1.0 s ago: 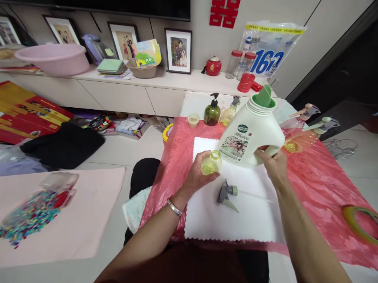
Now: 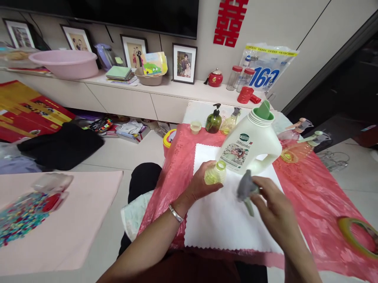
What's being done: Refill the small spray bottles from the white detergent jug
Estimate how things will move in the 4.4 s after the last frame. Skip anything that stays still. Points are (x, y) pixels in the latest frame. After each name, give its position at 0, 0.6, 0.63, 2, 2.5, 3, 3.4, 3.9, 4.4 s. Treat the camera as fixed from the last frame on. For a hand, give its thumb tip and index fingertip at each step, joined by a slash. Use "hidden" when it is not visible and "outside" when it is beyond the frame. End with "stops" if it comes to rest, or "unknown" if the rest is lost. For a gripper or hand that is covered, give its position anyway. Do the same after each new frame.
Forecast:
small yellow spray bottle: (215, 174) (215, 174) (215, 174) (212, 177) (211, 180) (214, 179) (215, 178) (216, 183) (216, 183)
grey trigger spray head: (247, 188) (279, 148) (275, 147) (227, 166) (222, 164) (221, 163) (220, 164) (216, 162) (216, 163)
left hand: (223, 186)/(215, 163) (224, 186)/(215, 163) (224, 186)/(215, 163) (223, 185)/(216, 163) (214, 179)/(216, 165) (216, 171)/(219, 163) (219, 171)/(217, 165) (217, 169)/(216, 162) (216, 168)/(216, 162)
right hand: (251, 192)/(247, 183) (255, 147)/(264, 130) (251, 148)/(259, 131) (222, 168)/(221, 159) (221, 171)/(221, 161) (221, 169)/(221, 160) (223, 171)/(217, 162) stops

